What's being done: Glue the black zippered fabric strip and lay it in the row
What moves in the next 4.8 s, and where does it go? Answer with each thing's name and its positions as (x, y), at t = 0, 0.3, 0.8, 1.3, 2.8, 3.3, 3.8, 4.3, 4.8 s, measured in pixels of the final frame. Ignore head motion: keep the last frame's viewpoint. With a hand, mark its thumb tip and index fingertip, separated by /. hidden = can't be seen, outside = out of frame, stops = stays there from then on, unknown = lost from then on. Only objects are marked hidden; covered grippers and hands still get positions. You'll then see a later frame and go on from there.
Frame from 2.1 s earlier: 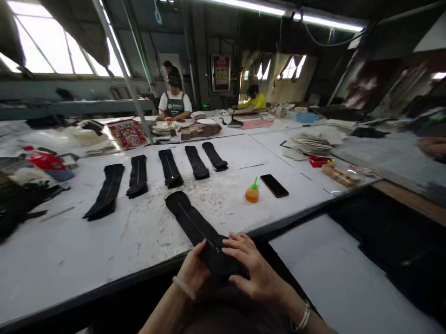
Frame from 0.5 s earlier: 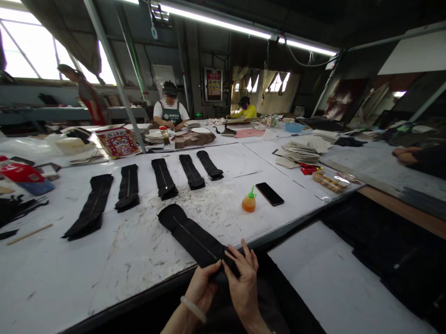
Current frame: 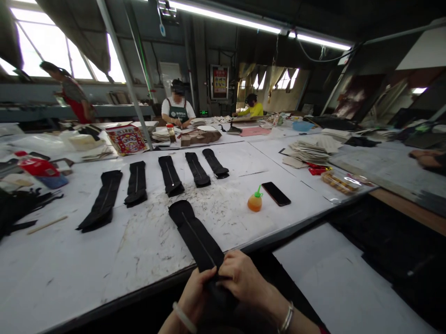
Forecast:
black zippered fabric strip: (201, 247) (199, 246) (201, 248) (200, 236) (202, 252) (200, 250) stops
orange glue bottle with green nozzle: (255, 202) (255, 202) (255, 202) (255, 202) (271, 213) (247, 211) (235, 206) (231, 204) (232, 202)
left hand: (219, 269)/(216, 264) (211, 258)/(216, 260) (218, 275)/(210, 289) (221, 283)/(228, 249) (208, 257)/(209, 249) (205, 254)/(208, 247) (209, 250)/(209, 246) (207, 250)/(212, 247) (204, 249)/(210, 246)
right hand: (219, 279)/(218, 289) (210, 267)/(212, 257) (210, 271)/(215, 260) (212, 266)/(215, 257) (280, 202)/(272, 198) (250, 208)/(246, 192) (232, 212)/(230, 187) (230, 207)/(226, 185) (232, 203)/(224, 184)

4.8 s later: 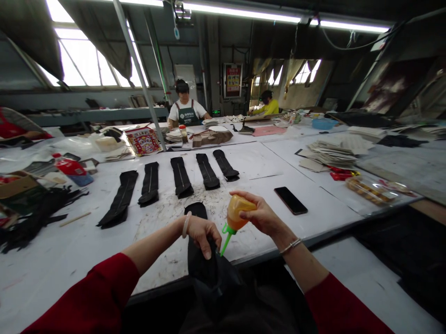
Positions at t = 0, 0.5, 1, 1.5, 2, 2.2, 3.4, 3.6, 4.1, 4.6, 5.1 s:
black zippered fabric strip: (203, 258) (203, 257) (204, 253) (212, 250) (222, 239) (222, 238) (224, 226) (225, 222) (226, 224) (229, 219) (230, 223)
orange glue bottle with green nozzle: (238, 213) (243, 214) (252, 213) (263, 215) (276, 217) (279, 215) (293, 220) (295, 221) (306, 219) (309, 212) (303, 212)
left hand: (208, 261)/(215, 257) (204, 258)/(209, 252) (200, 252)/(205, 244) (205, 244)/(209, 239) (214, 234)/(218, 233) (215, 231)/(219, 230) (222, 217)/(222, 216) (223, 214)/(223, 213) (231, 208)/(228, 207) (232, 205)/(227, 203) (235, 204)/(230, 203)
right hand: (239, 216)/(231, 193) (246, 214)/(236, 194) (258, 212)/(246, 194) (270, 211)/(258, 198) (284, 211)/(274, 205) (288, 210)/(278, 203) (302, 215)/(293, 203) (303, 216)/(295, 204) (315, 216)/(305, 206) (314, 209)/(315, 204) (308, 210)/(314, 203)

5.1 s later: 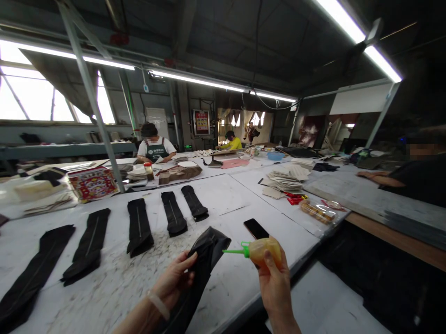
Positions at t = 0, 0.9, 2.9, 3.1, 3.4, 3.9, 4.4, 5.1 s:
black zippered fabric strip: (193, 283) hidden hidden hidden (227, 298) (231, 301) (229, 297) (234, 293)
orange glue bottle with green nozzle: (263, 252) (254, 257) (251, 257) stops
right hand: (266, 249)/(272, 239) (256, 253)/(262, 243) (248, 263)/(252, 254) (257, 271)/(262, 259) outside/(255, 323) outside outside outside/(274, 324)

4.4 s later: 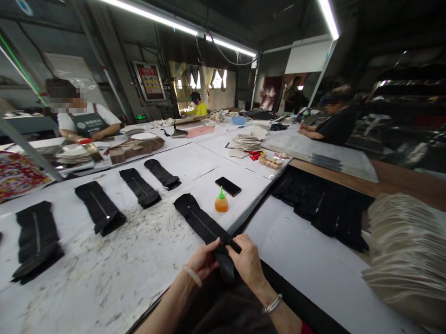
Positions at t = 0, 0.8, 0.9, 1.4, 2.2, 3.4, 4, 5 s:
black zippered fabric strip: (208, 231) (211, 228) (207, 227) (206, 236) (200, 232) (198, 234) (194, 246) (195, 246)
orange glue bottle with green nozzle: (222, 203) (222, 203) (222, 203) (222, 203) (222, 203) (220, 201) (246, 199) (218, 203)
left hand: (221, 241)/(224, 240) (232, 245)/(232, 240) (229, 248)/(228, 243) (222, 250)/(222, 252) (220, 273)/(220, 247) (214, 256)/(211, 249) (197, 250)/(203, 245) (198, 248)/(202, 242)
right hand: (230, 244)/(229, 247) (240, 242)/(240, 234) (241, 253)/(227, 243) (220, 255)/(223, 253) (213, 266)/(216, 259) (218, 208)/(219, 197) (251, 191)/(240, 191) (216, 208)/(212, 188)

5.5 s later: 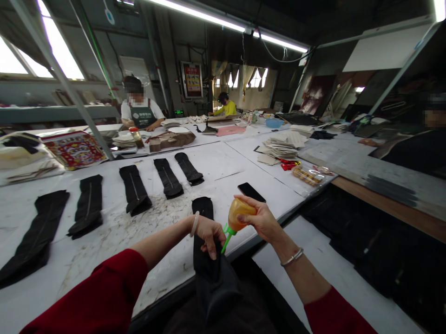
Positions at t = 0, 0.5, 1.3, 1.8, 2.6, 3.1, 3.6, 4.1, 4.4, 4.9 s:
black zippered fabric strip: (210, 259) (210, 260) (213, 256) (215, 251) (225, 242) (227, 235) (226, 230) (224, 227) stops
orange glue bottle with green nozzle: (240, 215) (245, 218) (267, 226) (280, 228) (306, 224) (316, 227) (320, 230) (326, 230) (330, 221) (322, 218)
left hand: (212, 262)/(217, 257) (213, 261)/(221, 256) (214, 254)/(220, 247) (216, 249)/(222, 241) (227, 236)/(230, 232) (230, 228)/(229, 226) (230, 223)/(230, 221) (235, 214)/(231, 213) (234, 211)/(227, 208) (233, 209)/(226, 205)
right hand: (237, 217)/(235, 197) (242, 218)/(239, 199) (266, 223)/(258, 206) (280, 225)/(270, 209) (307, 218)/(299, 208) (314, 220)/(308, 208) (319, 226)/(313, 210) (327, 224)/(315, 212) (328, 217)/(322, 209) (319, 215)/(323, 207)

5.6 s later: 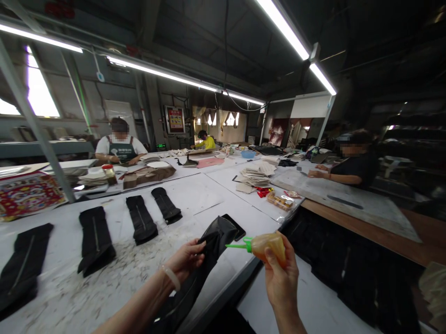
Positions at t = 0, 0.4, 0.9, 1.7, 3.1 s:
black zippered fabric strip: (197, 273) (193, 275) (194, 274) (177, 287) (192, 198)
orange glue bottle with green nozzle: (267, 248) (261, 249) (251, 263) (250, 304) (238, 251)
left hand: (208, 243)/(202, 241) (209, 243)/(202, 241) (207, 239)/(207, 239) (181, 268)/(179, 264) (183, 188)/(181, 187)
right hand: (269, 245)/(278, 233) (262, 248)/(271, 235) (258, 252)/(249, 252) (247, 303)/(239, 293) (235, 255)/(244, 246)

